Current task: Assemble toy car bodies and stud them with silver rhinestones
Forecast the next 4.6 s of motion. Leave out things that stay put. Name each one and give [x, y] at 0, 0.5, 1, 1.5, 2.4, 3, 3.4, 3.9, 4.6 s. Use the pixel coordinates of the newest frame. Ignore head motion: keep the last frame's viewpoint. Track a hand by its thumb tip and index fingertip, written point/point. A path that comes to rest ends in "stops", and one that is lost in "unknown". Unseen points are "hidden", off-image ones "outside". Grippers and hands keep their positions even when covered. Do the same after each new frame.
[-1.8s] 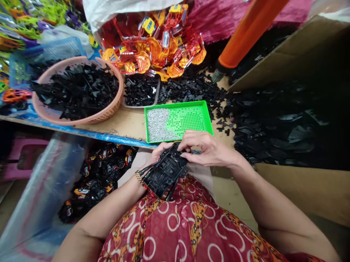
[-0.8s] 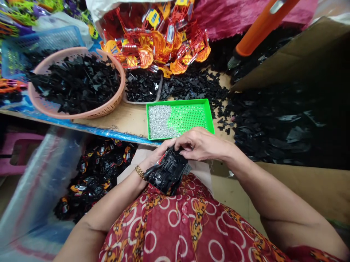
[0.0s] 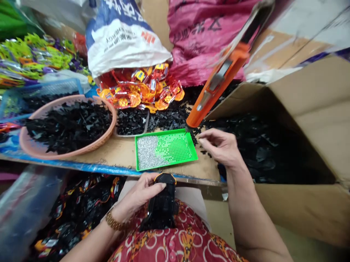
black and orange toy car body: [162, 202] [159, 201] [158, 198] [158, 197] [158, 197] [155, 198] stops
orange electric screwdriver: [219, 84] [240, 65] [221, 109] [228, 105] [239, 91] [233, 92] [210, 118] [203, 122] [201, 122]
left hand: [168, 185]/[173, 186] [165, 185]/[169, 189] [163, 181]/[163, 187] [163, 181]/[163, 185] [162, 180]/[163, 183] [159, 181]/[157, 186] stops
right hand: [200, 138]/[199, 138] [200, 103]/[212, 89] [186, 130]/[187, 120] [189, 137]/[182, 122] [199, 124]/[193, 120] [184, 114]/[192, 107] [177, 129]/[182, 121] [172, 131]/[178, 123] [170, 131]/[179, 124]

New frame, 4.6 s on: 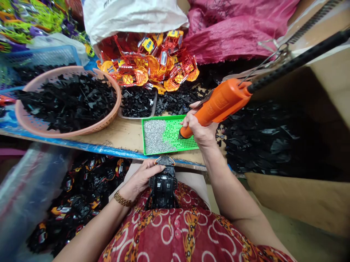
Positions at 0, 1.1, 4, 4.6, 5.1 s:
orange electric screwdriver: [217, 107] [218, 112] hidden [251, 113] [233, 117]

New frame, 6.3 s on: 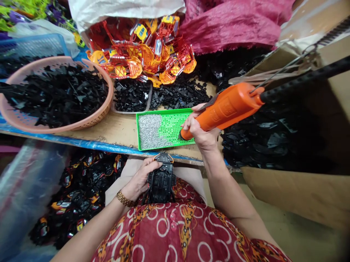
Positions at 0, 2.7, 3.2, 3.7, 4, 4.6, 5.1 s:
orange electric screwdriver: [223, 111] [246, 146] [276, 103] [256, 109] [257, 110] [255, 113] [269, 109]
right hand: [186, 119]/[196, 110] [219, 155]/[222, 127] [226, 112]/[231, 101] [219, 115]/[224, 106] [219, 116]/[224, 107] [218, 116]/[225, 111] [226, 114]/[232, 106]

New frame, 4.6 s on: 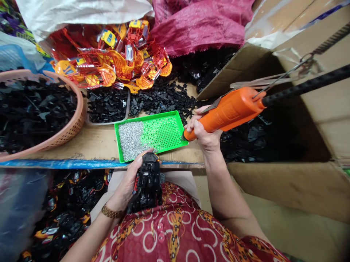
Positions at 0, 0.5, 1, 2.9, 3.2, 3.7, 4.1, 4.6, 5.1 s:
black and orange toy car body: [148, 183] [144, 185] [144, 185] [148, 188] [145, 185] [153, 180] [150, 185] [147, 191] [147, 191]
orange electric screwdriver: [225, 114] [235, 110] [206, 173] [204, 160] [247, 140] [244, 108] [239, 119] [241, 129] [235, 130]
left hand: [146, 155]/[153, 150] [140, 159]/[151, 155] [137, 157]/[147, 154] [140, 158]/[144, 160] [140, 155]/[148, 160] [155, 153]/[160, 153] unknown

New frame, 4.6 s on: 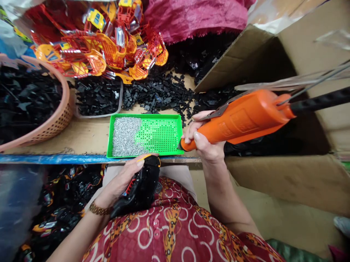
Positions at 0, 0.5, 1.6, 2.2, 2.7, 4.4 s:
black and orange toy car body: [141, 186] [140, 186] [143, 186] [148, 184] stops
orange electric screwdriver: [239, 119] [233, 121] [272, 117] [239, 147] [220, 152] [224, 163]
left hand: [146, 159]/[156, 156] [146, 158]/[155, 159] [145, 157]/[154, 159] [150, 155]/[161, 156] [150, 154]/[155, 151] [144, 153]/[152, 153]
right hand: [192, 133]/[198, 118] [189, 133]/[196, 119] [205, 131]/[212, 114] [198, 168]/[199, 128] [156, 177]/[166, 143] [169, 185]/[175, 155]

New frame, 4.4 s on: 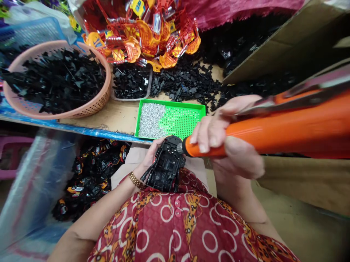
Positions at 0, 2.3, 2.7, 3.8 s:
black and orange toy car body: [166, 164] [144, 135] [145, 142] [174, 160]
orange electric screwdriver: [279, 130] outside stops
left hand: [167, 136]/[174, 138] [119, 114]/[138, 112] [104, 121]/[139, 114] [166, 148]/[185, 137]

